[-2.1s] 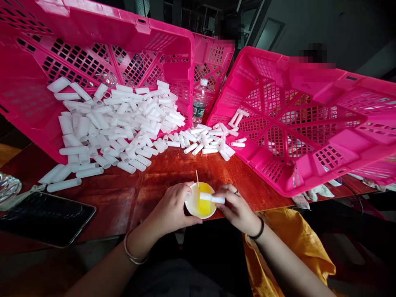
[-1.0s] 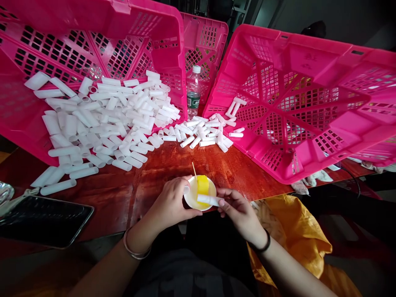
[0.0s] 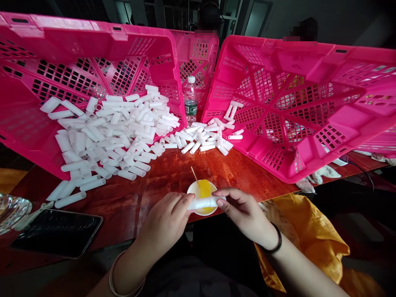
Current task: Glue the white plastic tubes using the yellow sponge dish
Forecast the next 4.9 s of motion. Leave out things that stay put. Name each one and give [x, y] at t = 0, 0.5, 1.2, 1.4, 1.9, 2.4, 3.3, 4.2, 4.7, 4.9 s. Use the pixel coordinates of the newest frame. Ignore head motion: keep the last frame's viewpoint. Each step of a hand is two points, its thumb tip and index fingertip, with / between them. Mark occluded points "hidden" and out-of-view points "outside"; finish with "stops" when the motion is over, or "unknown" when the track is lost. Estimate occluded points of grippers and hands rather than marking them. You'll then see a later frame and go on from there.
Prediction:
thin wooden stick: [194, 174] [194, 174] [194, 174] [194, 178] [202, 180] [208, 178] stops
narrow white plastic tube: [210, 202] [216, 221] hidden hidden hidden hidden hidden hidden hidden hidden
wide white plastic tube: [194, 204] [207, 225] hidden hidden hidden hidden hidden hidden hidden hidden
narrow white plastic tube: hidden hidden hidden hidden hidden hidden [209, 186] [211, 198] [214, 205] [212, 204]
wide white plastic tube: hidden hidden hidden hidden hidden hidden [163, 199] [193, 198] stops
left hand: [189, 207]/[195, 197] [215, 229]/[216, 234] [201, 220]/[189, 182] [201, 218]/[192, 185] [203, 220]/[192, 185] [122, 181]/[131, 179] [159, 201]/[168, 193] [204, 221]/[197, 193] stops
right hand: [218, 200]/[213, 198] [219, 210]/[222, 225] [215, 174]/[218, 170] [185, 167]/[191, 173] [203, 177]/[203, 182] [205, 146]/[200, 148] [218, 190]/[209, 183] [220, 202]/[214, 200] [222, 206]/[217, 201] [223, 209]/[219, 206]

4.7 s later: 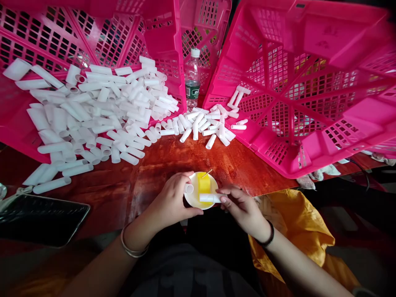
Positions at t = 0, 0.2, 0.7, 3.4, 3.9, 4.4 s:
narrow white plastic tube: hidden hidden hidden [219, 143] [219, 143] [240, 151]
yellow fabric sack: [291, 233] [291, 233] [291, 233] hidden [299, 242] [299, 242]
left hand: [200, 212]/[195, 183] [200, 211]/[195, 183] [192, 196]/[190, 184] [186, 218]/[192, 215] [126, 172]/[132, 166] [141, 180]/[146, 173]
right hand: [221, 200]/[216, 194] [221, 203]/[217, 200] [224, 200]/[223, 198] unknown

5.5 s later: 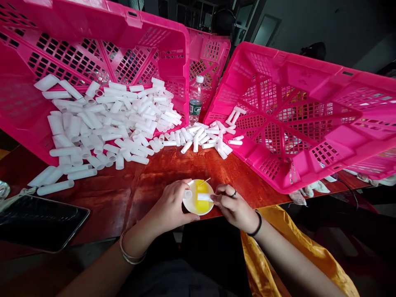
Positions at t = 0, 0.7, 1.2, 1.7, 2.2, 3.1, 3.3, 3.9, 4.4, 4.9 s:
narrow white plastic tube: [207, 197] [207, 206] [209, 205] [210, 204] [226, 268] hidden hidden hidden hidden hidden
wide white plastic tube: [187, 195] [188, 195] [188, 196] [187, 201] [219, 277] hidden hidden hidden hidden hidden
narrow white plastic tube: hidden hidden hidden hidden hidden [209, 141] [219, 188] [208, 192] [207, 197] [204, 203]
wide white plastic tube: hidden hidden hidden hidden hidden [158, 185] [157, 190] [162, 192] [188, 197] [187, 196]
left hand: [196, 218]/[192, 190] [197, 217]/[193, 189] [197, 220]/[192, 191] [181, 203]/[190, 197] [233, 275]/[234, 296] [157, 188]/[159, 184] [147, 194]/[161, 185] [158, 195]/[166, 194] [195, 223]/[190, 193] [195, 218]/[191, 193]
right hand: [216, 203]/[209, 199] [215, 212]/[210, 204] [216, 209]/[214, 205] [218, 208]/[216, 201] [222, 257]/[219, 267] [209, 146]/[206, 143] [227, 190]/[216, 179] [212, 196]/[207, 189] [212, 199]/[207, 193] [214, 210]/[209, 206]

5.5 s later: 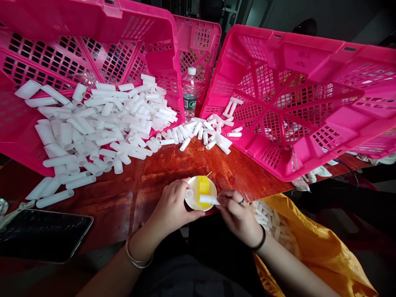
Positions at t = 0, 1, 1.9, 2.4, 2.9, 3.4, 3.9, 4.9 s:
narrow white plastic tube: [210, 200] [213, 213] hidden hidden hidden hidden hidden hidden
wide white plastic tube: [189, 194] [199, 216] hidden hidden hidden hidden hidden hidden
narrow white plastic tube: hidden hidden hidden [228, 163] [207, 185] [212, 193] [210, 197] [211, 201]
wide white plastic tube: hidden hidden hidden [154, 192] [189, 193] stops
left hand: [201, 212]/[192, 186] [199, 220]/[199, 218] [138, 158]/[145, 158] [157, 193]/[162, 184] [203, 218]/[193, 188] [202, 214]/[193, 188] [202, 216]/[193, 190] [203, 215]/[193, 186]
right hand: [220, 206]/[216, 205] [215, 213]/[210, 216] [210, 148]/[203, 145] [232, 167]/[221, 158] [216, 190]/[207, 186] [218, 197]/[212, 192] [221, 199]/[216, 197] [221, 205]/[216, 201]

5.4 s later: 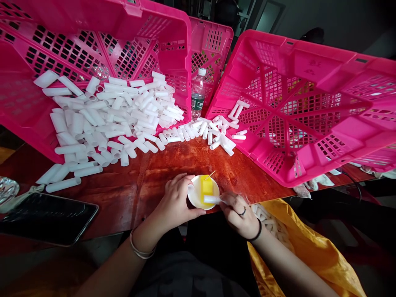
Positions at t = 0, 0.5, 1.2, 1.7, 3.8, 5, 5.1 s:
thin wooden stick: [212, 174] [212, 174] [212, 174] [212, 174] [209, 174] [224, 204] [221, 193]
narrow white plastic tube: [213, 200] [220, 202] [224, 213] [283, 238] hidden hidden hidden
wide white plastic tube: [191, 190] [205, 204] [209, 214] [262, 234] hidden hidden hidden
left hand: [204, 211]/[195, 183] [191, 202]/[201, 197] [207, 219]/[210, 215] [220, 247]/[219, 211] [186, 197]/[188, 170] [199, 209]/[190, 171] [199, 210]/[190, 172]
right hand: [224, 208]/[217, 208] [224, 203]/[222, 198] [222, 211]/[221, 212] [292, 227]/[288, 243] [214, 173]/[211, 175] [230, 201]/[225, 206] [227, 196]/[222, 200]

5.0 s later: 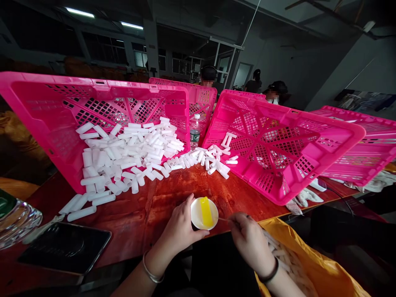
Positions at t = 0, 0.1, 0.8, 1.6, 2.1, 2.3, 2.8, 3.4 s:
thin wooden stick: [224, 219] [221, 210] [213, 203] [203, 194] stops
narrow white plastic tube: hidden hidden hidden hidden [225, 163] [224, 196] [207, 205] [209, 205]
wide white plastic tube: hidden hidden hidden [140, 174] [167, 207] [166, 205] [194, 211] [193, 211]
left hand: [203, 231]/[193, 194] [203, 232]/[193, 194] [209, 238]/[194, 196] [145, 175]/[141, 169] [161, 208]/[169, 202] [163, 209]/[169, 203] [206, 237]/[197, 200] [203, 236]/[198, 204]
right hand: [229, 219]/[226, 225] [227, 214]/[223, 220] [206, 199]/[204, 201] [224, 167]/[225, 170] [224, 167]/[224, 165] [230, 197]/[221, 188] [217, 208]/[209, 205] [215, 205]/[211, 203]

